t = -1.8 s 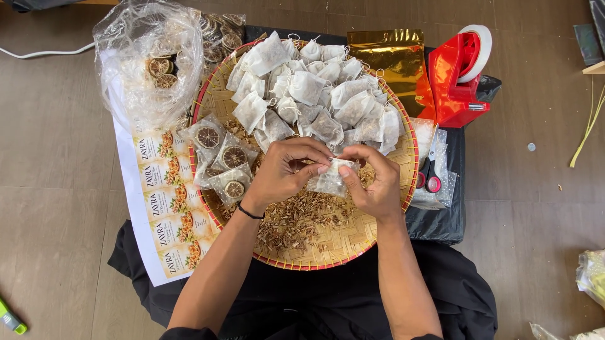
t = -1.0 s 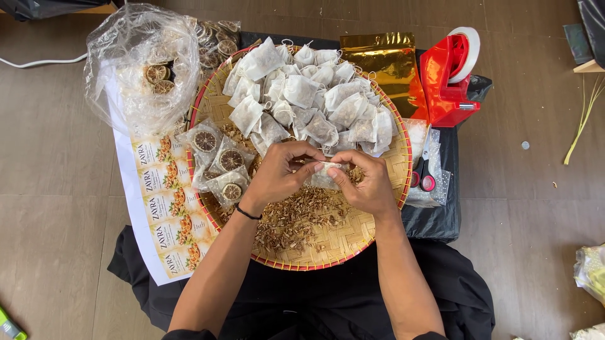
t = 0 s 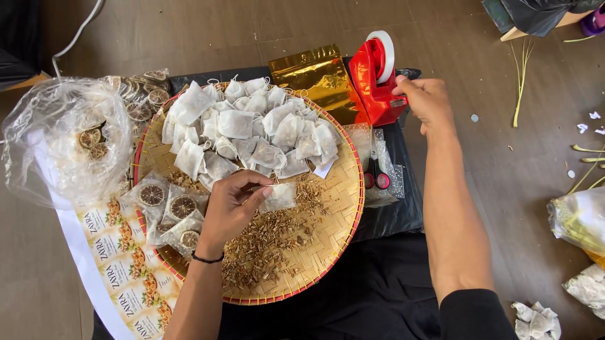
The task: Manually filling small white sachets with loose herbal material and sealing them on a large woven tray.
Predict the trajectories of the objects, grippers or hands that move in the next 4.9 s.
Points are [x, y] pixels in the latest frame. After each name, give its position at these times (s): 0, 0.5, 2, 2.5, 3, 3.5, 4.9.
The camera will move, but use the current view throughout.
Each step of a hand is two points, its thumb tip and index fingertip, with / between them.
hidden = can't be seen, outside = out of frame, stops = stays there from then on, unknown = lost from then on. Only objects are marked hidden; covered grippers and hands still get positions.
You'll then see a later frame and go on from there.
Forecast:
right hand: [401, 80]/[397, 93] [404, 81]/[404, 88] [402, 106]/[404, 120] [395, 111]/[397, 119] [401, 113]/[401, 125] [273, 211]/[287, 210] [286, 206]/[286, 209]

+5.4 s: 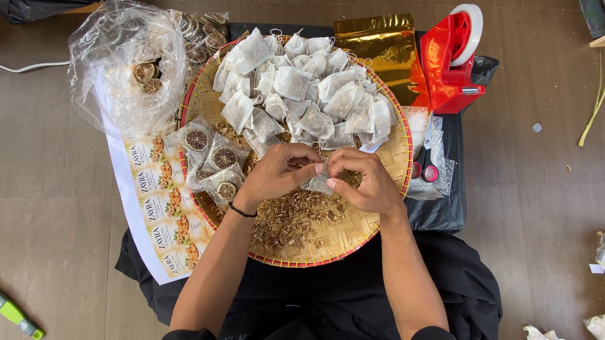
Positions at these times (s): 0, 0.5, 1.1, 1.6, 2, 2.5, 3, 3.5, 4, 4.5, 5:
white sachet in clear plastic wrapper with dried citrus slice: [319, 180] [319, 178] [318, 175] [318, 174] [319, 173] [319, 174] [319, 171] stops
left hand: [314, 167]/[318, 167] [315, 163]/[319, 166] [310, 160]/[315, 163] [309, 160]/[313, 164] [309, 159]/[313, 163] [309, 160]/[311, 165] [310, 156]/[310, 162] [308, 154]/[313, 157] [308, 155]/[311, 159] [308, 158]/[311, 162] [311, 163]/[310, 166]
right hand: [330, 181]/[335, 187] [331, 175]/[332, 182] [334, 171]/[331, 175] [336, 167]/[335, 171] [335, 167]/[334, 172] [338, 167]/[337, 170] [336, 165]/[337, 170] [337, 163]/[335, 166] [337, 164]/[336, 167] [336, 166]/[337, 170] [336, 170]/[337, 174]

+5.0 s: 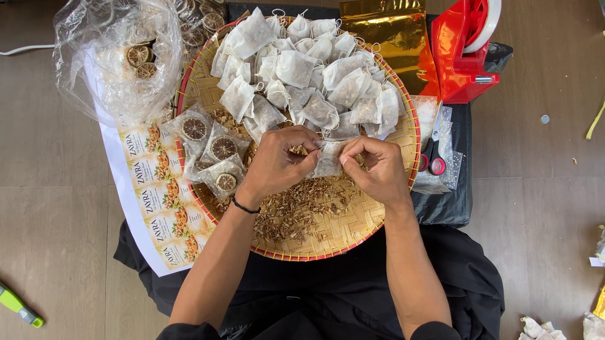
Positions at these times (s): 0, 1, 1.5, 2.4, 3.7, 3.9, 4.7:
left hand: [316, 153]/[315, 157] [319, 154]/[314, 159] [319, 154]/[314, 159] [314, 150]/[305, 136] [315, 150]/[312, 131] [313, 148]/[312, 129] [318, 161]/[322, 145]
right hand: [341, 161]/[343, 166] [337, 159]/[341, 162] [337, 159]/[343, 162] [339, 156]/[353, 156] [343, 158]/[356, 140] [344, 158]/[355, 140] [352, 153]/[357, 142]

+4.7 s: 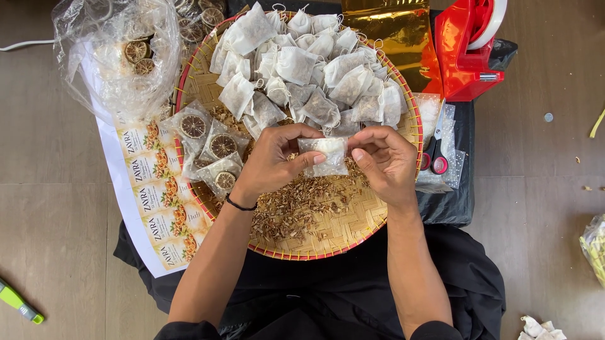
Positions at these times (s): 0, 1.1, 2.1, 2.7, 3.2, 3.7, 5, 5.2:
white sachet in clear plastic wrapper with dried citrus slice: [323, 156] [324, 157] [323, 159] [318, 162] [243, 145] [239, 167] [235, 171] [235, 171]
left hand: [319, 159]/[323, 143] [321, 159]/[327, 145] [320, 158]/[324, 149] [301, 177]/[300, 148] [189, 182]/[190, 171] [218, 186]/[194, 167] [179, 171]/[185, 144] [178, 168]/[186, 142]
right hand: [354, 151]/[358, 140] [345, 147]/[349, 150] [340, 156]/[343, 157] [337, 160]/[336, 158] [253, 160]/[256, 157] [247, 177]/[244, 160] [321, 160]/[318, 157] [325, 161]/[321, 160]

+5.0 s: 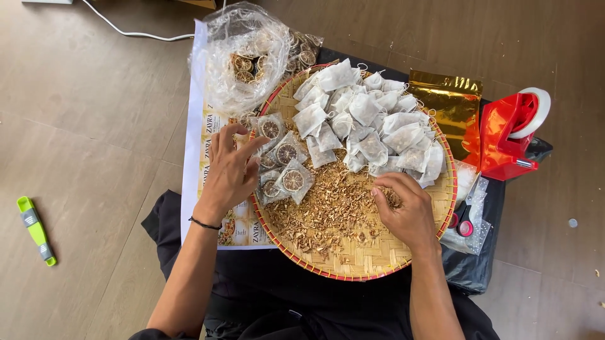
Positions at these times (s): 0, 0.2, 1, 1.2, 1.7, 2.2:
left hand: [255, 162]/[268, 142] [255, 160]/[270, 141] [262, 160]/[282, 149] [267, 175]/[293, 153] [291, 191]/[303, 169] [289, 187]/[301, 161]
right hand: [376, 188]/[374, 186] [379, 190]/[375, 189] [379, 193]/[376, 193] [379, 193]/[377, 193] [380, 192]/[378, 193] [386, 196]/[385, 192]

